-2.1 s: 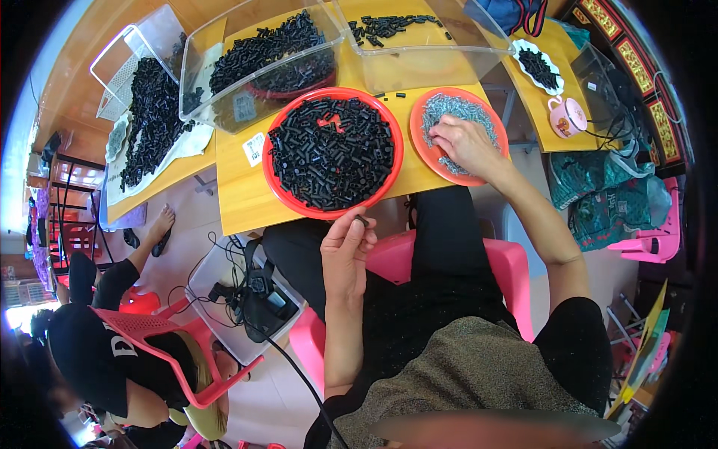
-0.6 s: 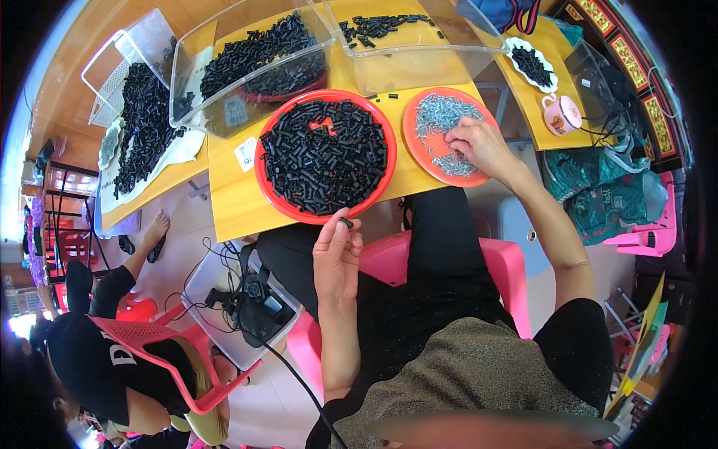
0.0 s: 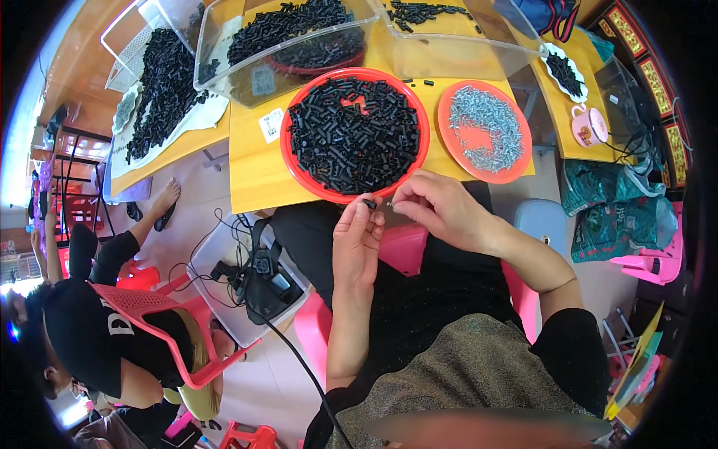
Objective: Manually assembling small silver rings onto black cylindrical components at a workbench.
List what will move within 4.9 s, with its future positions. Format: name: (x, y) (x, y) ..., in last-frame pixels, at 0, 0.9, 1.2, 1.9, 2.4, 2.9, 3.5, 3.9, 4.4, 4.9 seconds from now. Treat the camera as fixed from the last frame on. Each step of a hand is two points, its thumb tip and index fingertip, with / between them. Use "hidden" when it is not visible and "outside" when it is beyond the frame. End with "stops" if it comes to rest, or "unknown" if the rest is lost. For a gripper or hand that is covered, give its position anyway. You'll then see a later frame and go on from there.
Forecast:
black cylindrical component: (369, 203) (379, 210) (387, 218) (362, 202) (355, 202) (367, 203) (369, 206) stops
left hand: (359, 206)/(367, 192) (373, 211)/(374, 203) (377, 211)/(367, 190) (350, 206)/(356, 189) (346, 208)/(346, 188) (356, 208)/(356, 187) (360, 210)/(360, 191) (363, 211)/(361, 193) (365, 211)/(362, 192) (371, 211)/(370, 190)
right hand: (406, 206)/(408, 198) (396, 209)/(400, 201) (397, 223)/(395, 210) (369, 100)/(370, 99) (372, 122)/(374, 120) (387, 210)/(382, 197) (388, 209)/(395, 197) (390, 204)/(396, 196) (390, 207)/(390, 198) (393, 213)/(399, 196)

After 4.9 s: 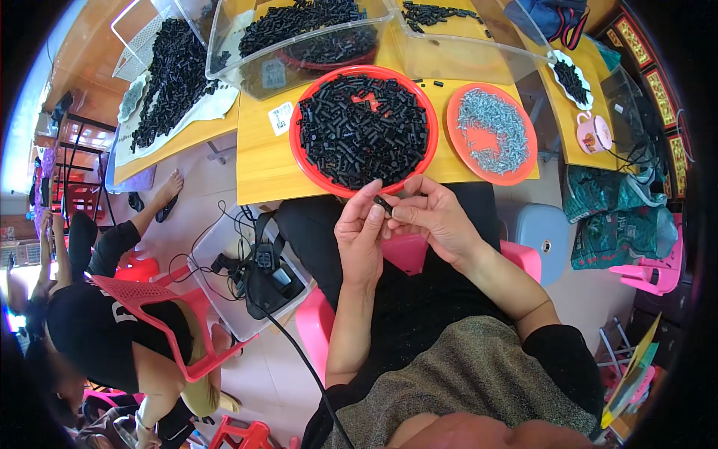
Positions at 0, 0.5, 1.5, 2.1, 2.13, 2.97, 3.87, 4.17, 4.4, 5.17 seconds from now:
black cylindrical component: (383, 203) (391, 206) (418, 230) hidden hidden hidden hidden hidden hidden hidden
black cylindrical component: hidden hidden hidden hidden hidden hidden hidden (380, 199) (395, 199) (386, 200)
left hand: (379, 206)/(379, 185) (393, 210)/(384, 180) (421, 234)/(416, 193) (428, 238)/(426, 200) (428, 237)/(425, 199) (369, 203)/(385, 183) (358, 196)/(371, 183) (372, 202)/(387, 193) (383, 203)/(393, 193) (374, 202)/(382, 191)
right hand: (401, 208)/(407, 192) (407, 216)/(411, 192) (424, 237)/(435, 212) (427, 244)/(429, 223) (427, 244)/(429, 222) (427, 20)/outside (362, 124)/(365, 114) (394, 202)/(391, 195) (417, 210)/(410, 205) (489, 138)/(493, 137)

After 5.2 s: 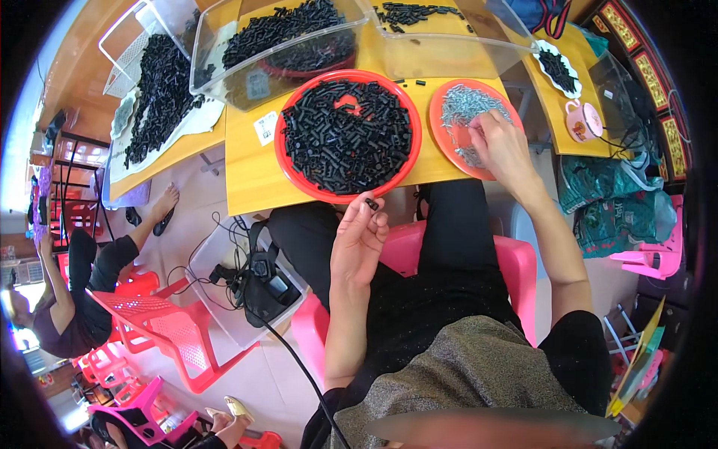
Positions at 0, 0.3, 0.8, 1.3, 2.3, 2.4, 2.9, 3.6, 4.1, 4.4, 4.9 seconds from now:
black cylindrical component: (371, 203) (370, 205) (367, 203) (370, 206) (345, 200) (344, 200) (350, 201) (365, 211) (371, 213) (372, 213) (391, 219)
small silver spring: hidden (394, 200) (375, 208) hidden hidden hidden hidden hidden hidden hidden hidden
left hand: (359, 206)/(367, 194) (360, 209)/(366, 195) (357, 207)/(360, 193) (365, 209)/(363, 194) (337, 204)/(342, 191) (336, 204)/(341, 190) (341, 206)/(345, 192) (356, 214)/(358, 199) (364, 213)/(364, 200) (367, 215)/(367, 201) (380, 216)/(380, 199)
right hand: (473, 133)/(477, 132) (409, 206)/(413, 197) (390, 212)/(393, 204) (387, 216)/(393, 209) (337, 97)/(344, 92) (337, 98)/(345, 93) (373, 175)/(366, 165) (382, 222)/(378, 215) (385, 225)/(384, 219) (384, 227)/(385, 219) (400, 230)/(388, 201)

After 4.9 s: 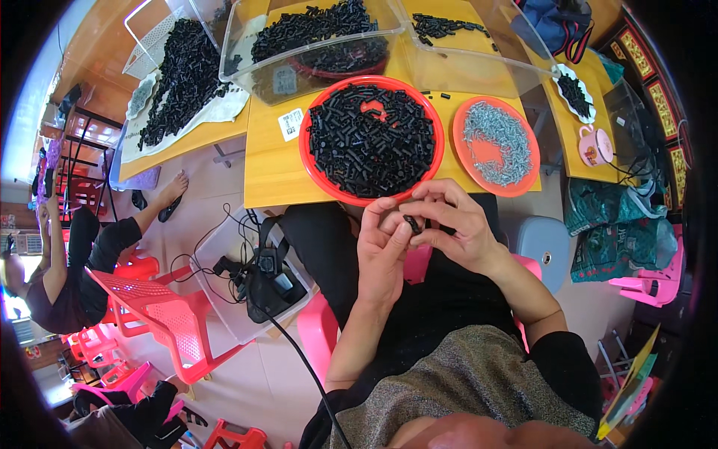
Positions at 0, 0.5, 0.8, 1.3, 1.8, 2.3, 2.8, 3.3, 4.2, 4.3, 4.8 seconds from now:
black cylindrical component: (412, 224) (420, 229) (430, 242) (436, 251) (441, 204) hidden hidden hidden hidden hidden hidden
left hand: (401, 220)/(403, 204) (414, 225)/(424, 232) (424, 237)/(431, 243) (440, 254)/(428, 229) (424, 233)/(415, 210) (389, 214)/(391, 201) (377, 205)/(380, 188) (384, 214)/(385, 203) stops
right hand: (420, 236)/(412, 206) (430, 243)/(421, 213) (436, 253)/(444, 224) (433, 259)/(445, 234) (431, 211)/(451, 194) (393, 94)/(393, 88) (388, 158)/(390, 159) (404, 215)/(399, 221) (486, 146)/(487, 146) (488, 144)/(489, 143) (478, 152)/(479, 148)

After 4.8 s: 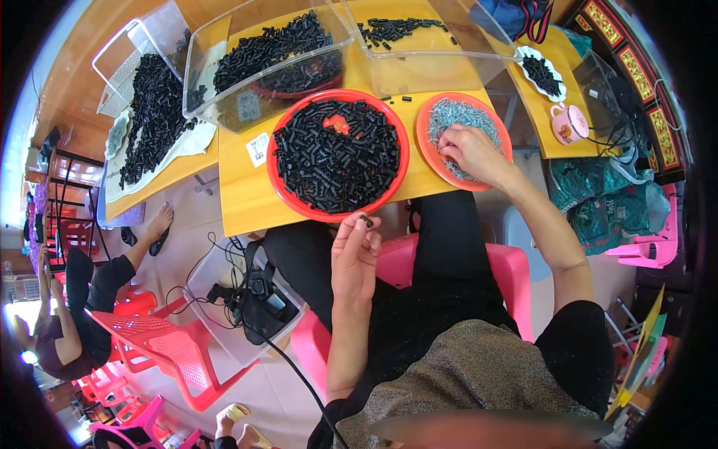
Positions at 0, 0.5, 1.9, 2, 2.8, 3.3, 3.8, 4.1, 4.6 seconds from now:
black cylindrical component: (366, 221) hidden (387, 224) (388, 225) (391, 219) (390, 221) (392, 222) (364, 217) (356, 217)
small silver spring: hidden (413, 209) (393, 226) (392, 227) (393, 210) hidden hidden hidden hidden
left hand: (359, 224)/(362, 215) (412, 217)/(410, 204) (372, 217)/(382, 210) (372, 218)/(381, 210) (385, 222)/(388, 204) (386, 222)/(387, 211) (380, 224)/(381, 211) (352, 220)/(357, 206) (344, 218)/(350, 205)
right hand: (447, 150)/(447, 146) (419, 209)/(417, 213) (405, 224)/(406, 215) (403, 225)/(404, 217) (407, 212)/(409, 204) (406, 218)/(406, 210) (398, 228)/(397, 217) (384, 197)/(381, 192) (343, 119)/(332, 118)

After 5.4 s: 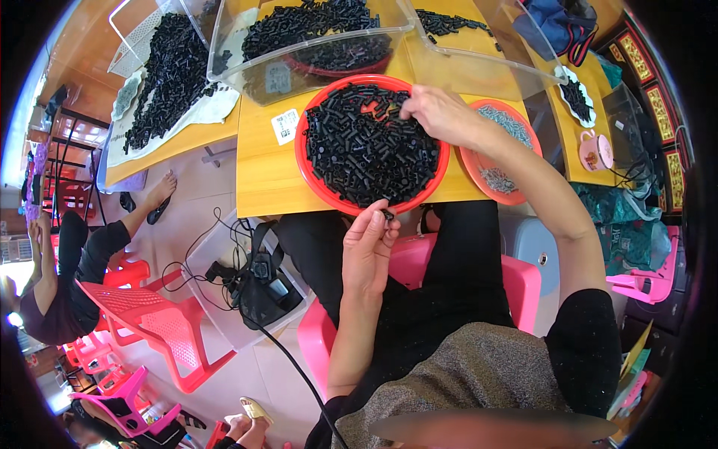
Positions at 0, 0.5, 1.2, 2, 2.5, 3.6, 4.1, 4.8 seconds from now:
black cylindrical component: (388, 214) (387, 215) (387, 213) (395, 218) (394, 220) (402, 227) (406, 223) (410, 228)
left hand: (375, 215)/(381, 202) (374, 215)/(381, 202) (375, 213)/(381, 200) (381, 215)/(388, 207) (379, 217)/(384, 209) (389, 219)/(390, 208) (400, 225)/(400, 209) (403, 230)/(403, 213)
right hand: (415, 114)/(408, 114) (394, 101)/(394, 100) (386, 114)/(392, 110) (409, 216)/(402, 205) (414, 236)/(411, 227) (418, 242)/(414, 236) (426, 244)/(420, 237) (424, 243)/(425, 238)

